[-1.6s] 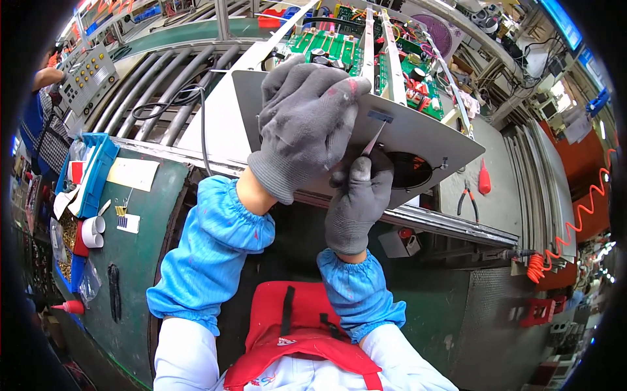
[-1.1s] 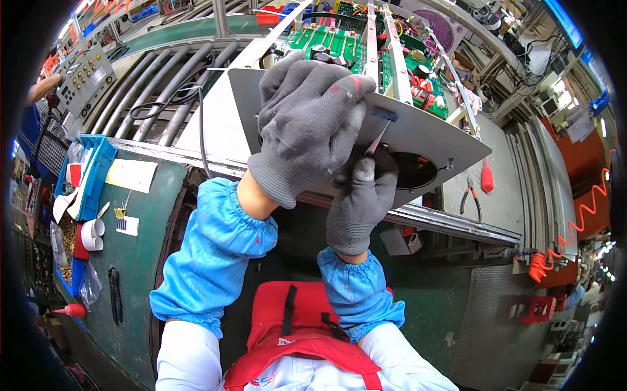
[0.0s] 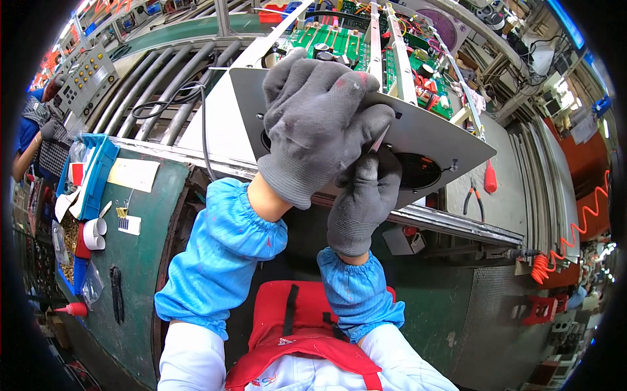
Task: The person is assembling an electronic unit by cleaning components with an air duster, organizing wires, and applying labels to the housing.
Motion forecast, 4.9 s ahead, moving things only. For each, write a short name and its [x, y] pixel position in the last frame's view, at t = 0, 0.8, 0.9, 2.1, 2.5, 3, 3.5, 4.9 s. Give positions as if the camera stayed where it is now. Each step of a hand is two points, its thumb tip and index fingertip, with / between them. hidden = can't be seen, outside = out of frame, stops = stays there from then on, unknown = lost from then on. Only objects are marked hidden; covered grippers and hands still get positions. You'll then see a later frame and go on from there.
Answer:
metal tweezers: [379, 141] [254, 228] [253, 229] [117, 221] [123, 218] [124, 234] [119, 266] [394, 219]
white label roll: [95, 233] [95, 233] [95, 233] [119, 253] [125, 256] [122, 263] [114, 244] [95, 248]
pink rectangular label: hidden hidden hidden hidden hidden [111, 271] hidden [337, 235]
left hand: [384, 116]/[371, 85] [182, 248]/[180, 244] [177, 255]/[175, 251] [130, 277]/[109, 256] [112, 264]/[101, 249] [116, 261]/[114, 248] [91, 239]/[107, 230] [326, 219]/[322, 213]
right hand: [373, 156]/[372, 145] [265, 242]/[261, 238] [265, 243]/[261, 240] [112, 234]/[116, 216] [126, 240]/[120, 220] [127, 252]/[121, 243] [120, 264]/[114, 259] [367, 217]/[369, 207]

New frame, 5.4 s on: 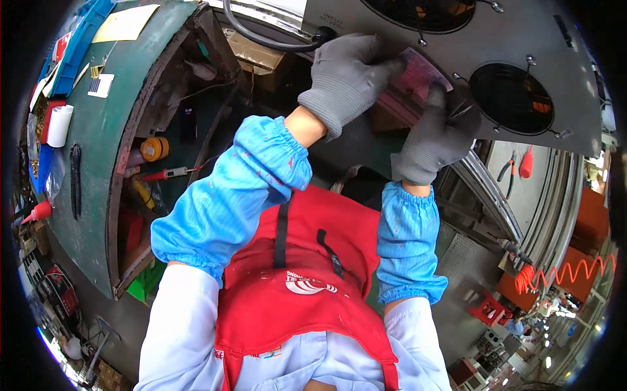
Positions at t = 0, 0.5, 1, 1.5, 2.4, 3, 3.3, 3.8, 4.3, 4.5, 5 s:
open metal electronic unit with two fans: [470, 54] [470, 54] [470, 54] [470, 54] [470, 54] [470, 54] [470, 54] [470, 54] [488, 5] outside outside
metal tweezers: [459, 110] [464, 109] [468, 111] [470, 109] [475, 149] [438, 139] [469, 135] [521, 131] [568, 129] [583, 130] hidden
left hand: [402, 66]/[394, 56] [405, 59]/[399, 49] [405, 59]/[399, 47] [408, 56]/[399, 47] [369, 66]/[377, 59] [427, 110]/[433, 122] [351, 144]/[360, 149] [294, 43]/[292, 29] unknown
right hand: [436, 89]/[459, 86] [437, 86]/[456, 85] [443, 85]/[457, 87] [443, 84]/[454, 84] [465, 127]/[471, 121] [457, 145]/[460, 135] [422, 75]/[422, 65] [374, 84]/[381, 76] [583, 151]/[579, 136] [576, 149]/[580, 139] [570, 82]/[579, 81]

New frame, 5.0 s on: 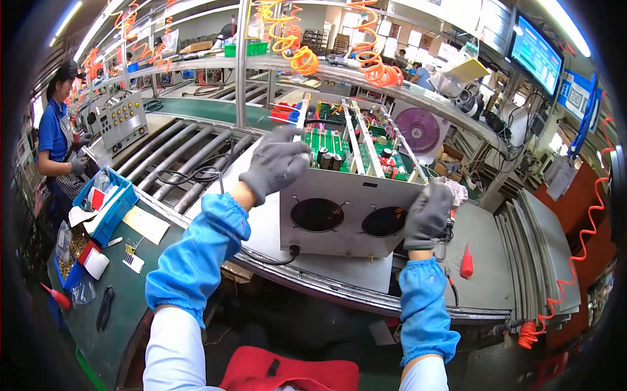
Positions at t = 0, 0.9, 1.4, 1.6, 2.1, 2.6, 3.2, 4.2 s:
open metal electronic unit with two fans: [348, 176] [352, 191] [340, 180] stops
black power cord: [206, 176] [206, 176] [216, 234] [258, 264] hidden hidden hidden hidden
left hand: [305, 154]/[306, 149] [316, 219]/[302, 192] [226, 225]/[224, 204] [274, 280]/[272, 267] [189, 238]/[185, 230] [172, 255]/[170, 246] [178, 243]/[177, 234] [179, 243]/[177, 235]
right hand: [428, 191]/[436, 179] [420, 217]/[417, 212] [301, 333]/[304, 323] [354, 358]/[360, 351] [314, 336]/[320, 338] [173, 222]/[176, 228] stops

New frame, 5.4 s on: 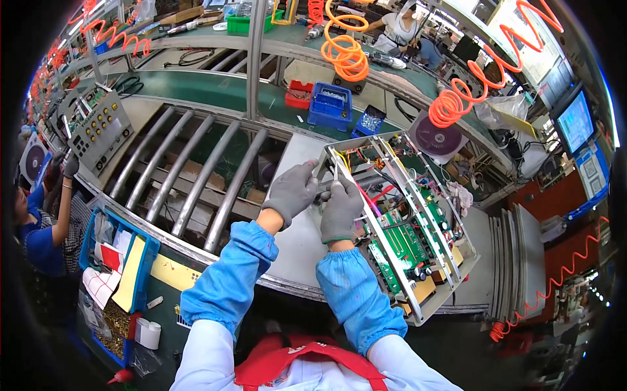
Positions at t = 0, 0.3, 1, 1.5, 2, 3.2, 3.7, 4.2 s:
open metal electronic unit with two fans: [400, 225] [400, 225] [400, 225] [400, 225] [399, 228] [378, 240] [389, 246] [380, 247]
metal tweezers: [336, 173] [336, 171] [290, 231] [209, 329] hidden hidden hidden hidden
left hand: [311, 178]/[314, 164] [321, 170]/[327, 157] [282, 197]/[280, 194] [197, 311]/[192, 306] [308, 207]/[309, 193] [379, 301]/[362, 305] [386, 295]/[371, 298] [394, 278]/[375, 272]
right hand: [337, 181]/[334, 177] [336, 179]/[334, 175] [289, 246]/[291, 238] [270, 321]/[265, 313] [440, 307]/[448, 298] [470, 267]/[469, 259] [481, 271]/[487, 263] [442, 286]/[448, 284]

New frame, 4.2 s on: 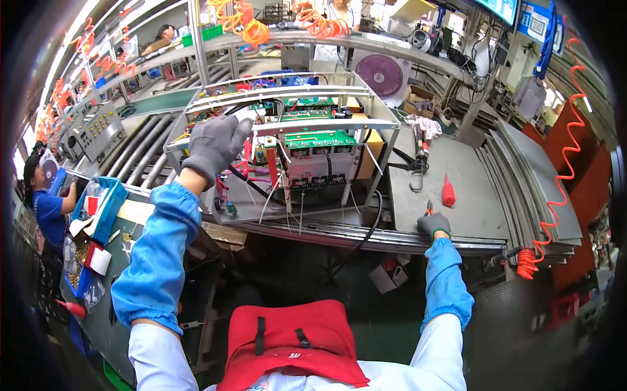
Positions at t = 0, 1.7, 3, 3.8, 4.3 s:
orange-handled cutting pliers: [429, 210] [326, 184] hidden [298, 168] hidden
bunch of white zip tie ends: hidden [284, 172] [277, 167] [259, 172] [288, 211]
left hand: [253, 123]/[238, 126] [281, 180]/[280, 170] [280, 172]/[285, 162] [254, 169]/[262, 158] [288, 203]/[295, 194]
right hand: [424, 218]/[434, 218] [327, 199]/[340, 162] [298, 187]/[310, 153] [300, 184]/[307, 147] [300, 219]/[315, 182]

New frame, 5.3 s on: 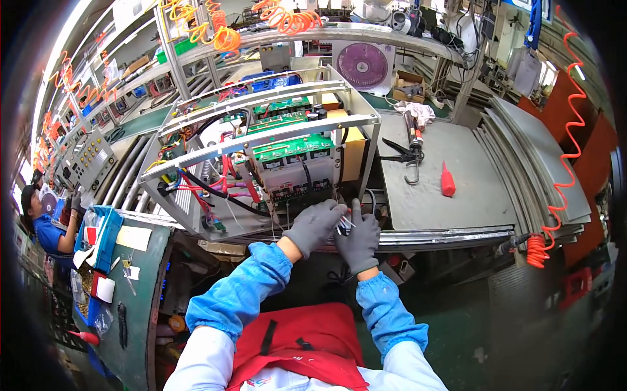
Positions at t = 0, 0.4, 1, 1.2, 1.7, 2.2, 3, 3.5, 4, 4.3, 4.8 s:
orange-handled cutting pliers: hidden [355, 210] [350, 222] [350, 221] [346, 222] [325, 225] [315, 215] [309, 218] [301, 232] [297, 238] [294, 230]
bunch of white zip tie ends: [344, 225] [322, 227] [333, 227] [333, 226] [334, 226] [294, 235] [283, 222] [280, 223] [259, 238] [277, 245] [280, 242]
left hand: [335, 221]/[346, 206] [318, 222]/[327, 211] [323, 232]/[333, 219] [324, 230]/[334, 217] [324, 230]/[333, 218] [296, 234]/[295, 224] [293, 220]/[296, 218] [291, 223]/[293, 216] [270, 230]/[271, 224] [279, 232]/[281, 218] [282, 233]/[284, 227]
right hand: [340, 229]/[357, 200] [358, 230]/[365, 203] [360, 235]/[354, 208] [361, 233]/[353, 207] [361, 232]/[355, 208] [332, 243]/[335, 217] [323, 228]/[321, 210] [316, 230]/[321, 221] [307, 250]/[310, 216] [300, 251]/[305, 219] [293, 242]/[301, 215]

